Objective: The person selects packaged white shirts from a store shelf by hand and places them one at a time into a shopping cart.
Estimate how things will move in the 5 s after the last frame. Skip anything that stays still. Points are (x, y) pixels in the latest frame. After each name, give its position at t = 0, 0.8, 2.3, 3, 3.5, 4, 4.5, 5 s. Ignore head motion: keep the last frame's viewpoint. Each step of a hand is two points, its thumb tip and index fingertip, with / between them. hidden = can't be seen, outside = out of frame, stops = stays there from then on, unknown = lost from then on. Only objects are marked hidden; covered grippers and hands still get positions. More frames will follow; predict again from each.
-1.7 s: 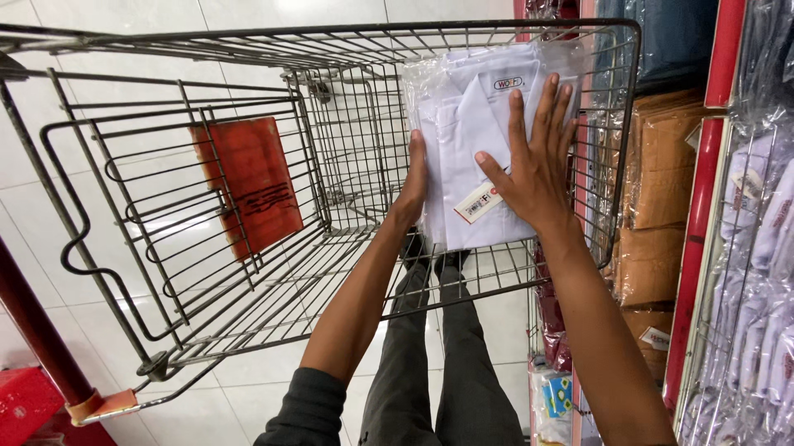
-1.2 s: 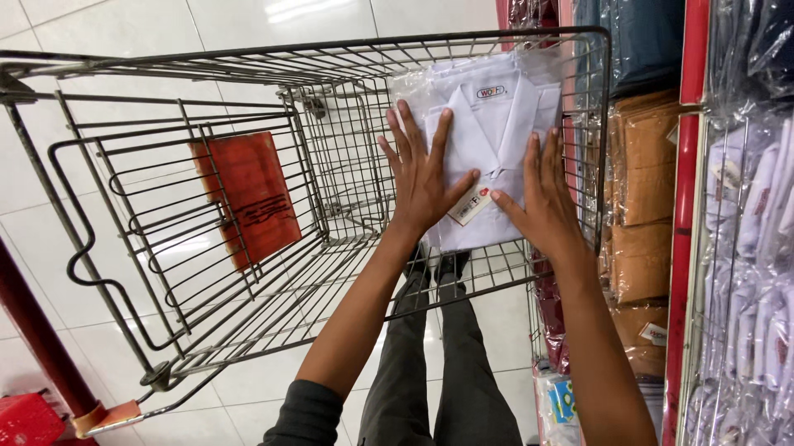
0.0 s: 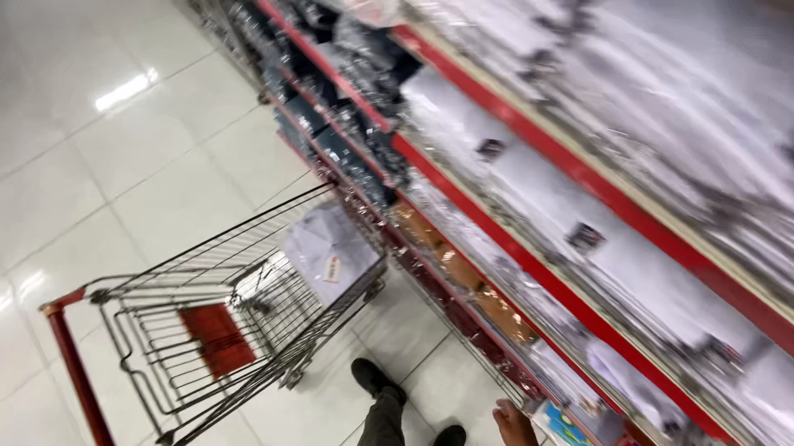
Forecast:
left hand: (334, 420)/(336, 419) outside (786, 298)/(784, 291) (765, 346)/(764, 290) (720, 348)/(692, 282) outside/(601, 420) outside outside
right hand: (493, 407)/(495, 401) outside outside outside outside outside/(787, 443) outside/(525, 404) outside/(390, 395)

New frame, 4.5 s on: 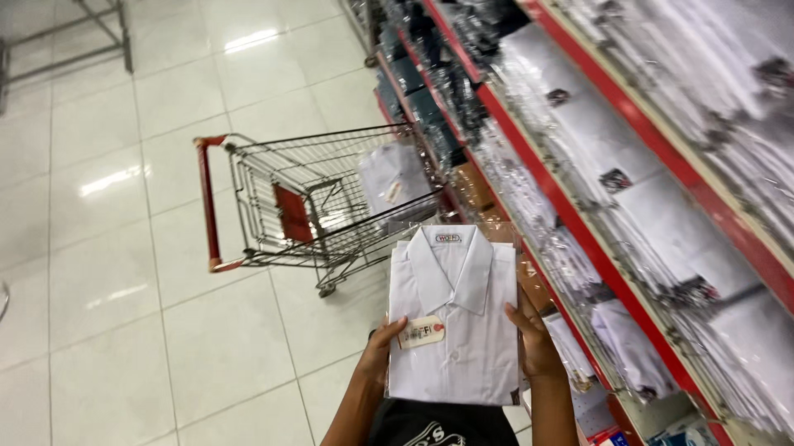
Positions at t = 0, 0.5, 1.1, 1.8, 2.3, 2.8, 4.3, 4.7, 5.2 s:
packaged white shirt: (454, 315) (371, 274) (384, 220) (392, 167) (388, 159) (385, 154) (387, 161) stops
left hand: (407, 320)/(415, 314) (339, 292)/(347, 274) (352, 233)/(354, 219) (372, 187)/(370, 181) (372, 187)/(370, 181) (383, 189)/(361, 166) (396, 200)/(384, 159) stops
right hand: (509, 304)/(515, 270) (415, 267)/(420, 243) (424, 217)/(423, 210) (422, 164)/(421, 162) (409, 156)/(410, 148) (403, 172)/(410, 150) (384, 181)/(388, 150) stops

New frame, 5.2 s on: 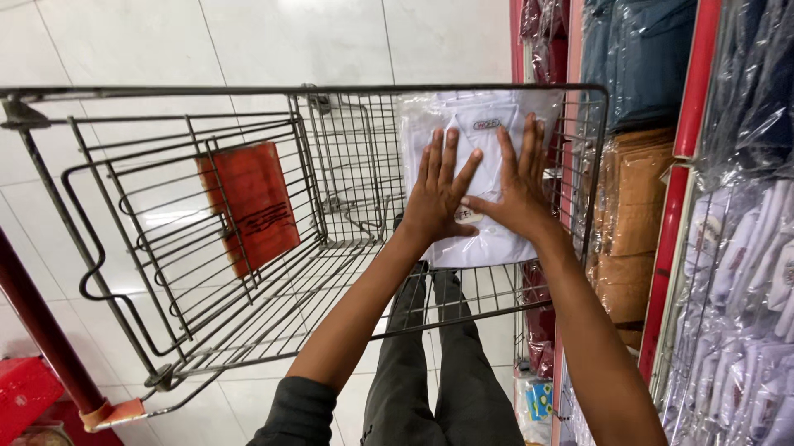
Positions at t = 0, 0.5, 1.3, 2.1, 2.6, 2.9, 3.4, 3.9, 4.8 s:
packaged white shirt: (485, 182) (488, 194) (486, 194) (482, 195) (488, 191) (486, 192) (483, 200) (482, 199) (509, 250)
left hand: (473, 234)/(482, 148) (473, 243)/(484, 168) (464, 277)/(502, 206) (460, 250)/(481, 171) (443, 268)/(482, 220) (446, 273)/(480, 218) (476, 254)/(485, 174) (473, 245)/(483, 169) (410, 339)/(407, 290)
right hand: (461, 203)/(501, 127) (487, 234)/(507, 160) (516, 232)/(513, 176) (471, 208)/(516, 141) (520, 252)/(515, 187) (529, 236)/(518, 183) (478, 212)/(524, 164) (480, 210)/(516, 159) (527, 417)/(521, 398)

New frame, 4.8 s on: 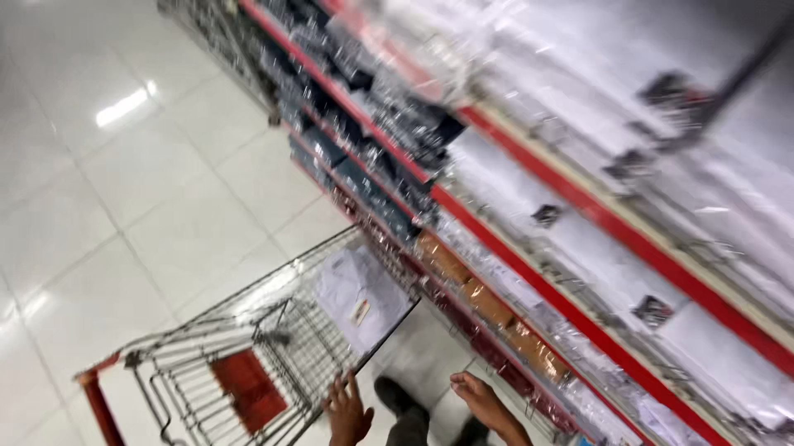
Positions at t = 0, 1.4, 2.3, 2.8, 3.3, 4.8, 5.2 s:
left hand: (376, 408)/(348, 368) outside outside outside outside outside outside
right hand: (453, 384)/(448, 380) outside outside outside outside outside outside

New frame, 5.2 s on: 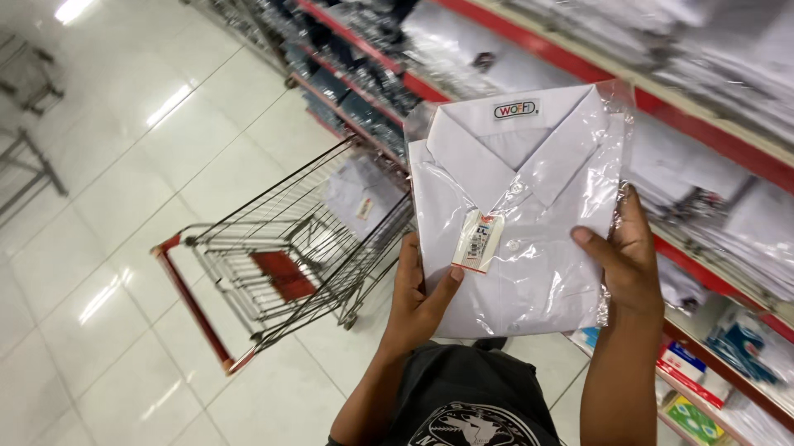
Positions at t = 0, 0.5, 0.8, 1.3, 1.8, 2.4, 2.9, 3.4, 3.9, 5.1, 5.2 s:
packaged white shirt: (517, 213) (355, 234) (324, 234) (353, 205) (376, 220) (361, 197) (357, 190) (365, 198) stops
left hand: (457, 267)/(444, 239) (277, 305)/(273, 271) (255, 303)/(250, 275) (300, 239)/(294, 228) (347, 237)/(340, 232) (347, 217)/(341, 213) (359, 211)/(325, 196) (380, 224)/(352, 197) (380, 223)/(351, 192) (328, 211)/(333, 218) (328, 209)/(332, 217)
right hand: (578, 231)/(600, 174) (382, 241)/(397, 186) (338, 236)/(343, 186) (375, 189)/(373, 166) (390, 196)/(386, 191) (372, 178)/(370, 170) (356, 195)/(354, 169) (365, 211)/(350, 177) (364, 208)/(354, 175) (344, 193)/(344, 167) (345, 194)/(346, 166)

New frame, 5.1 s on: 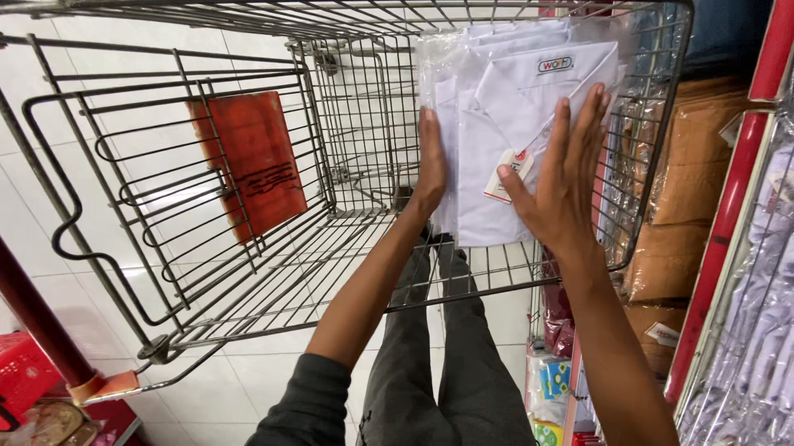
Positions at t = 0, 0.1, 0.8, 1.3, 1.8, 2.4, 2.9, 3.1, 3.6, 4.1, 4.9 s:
left hand: (427, 117)/(422, 103) (430, 118)/(422, 103) (424, 107)/(422, 95) (451, 128)/(394, 79) (500, 235)/(531, 145) (489, 249)/(543, 182) (514, 249)/(547, 174) (505, 240)/(541, 159) (479, 318)/(489, 292) (491, 398)/(492, 402) unknown
right hand: (500, 163)/(567, 98) (500, 158)/(572, 95) (483, 166)/(553, 99) (485, 169)/(556, 101) (499, 170)/(548, 101) (563, 231)/(563, 151) (542, 187)/(579, 138) (520, 180)/(559, 130) (531, 340)/(549, 308) outside/(561, 443) outside

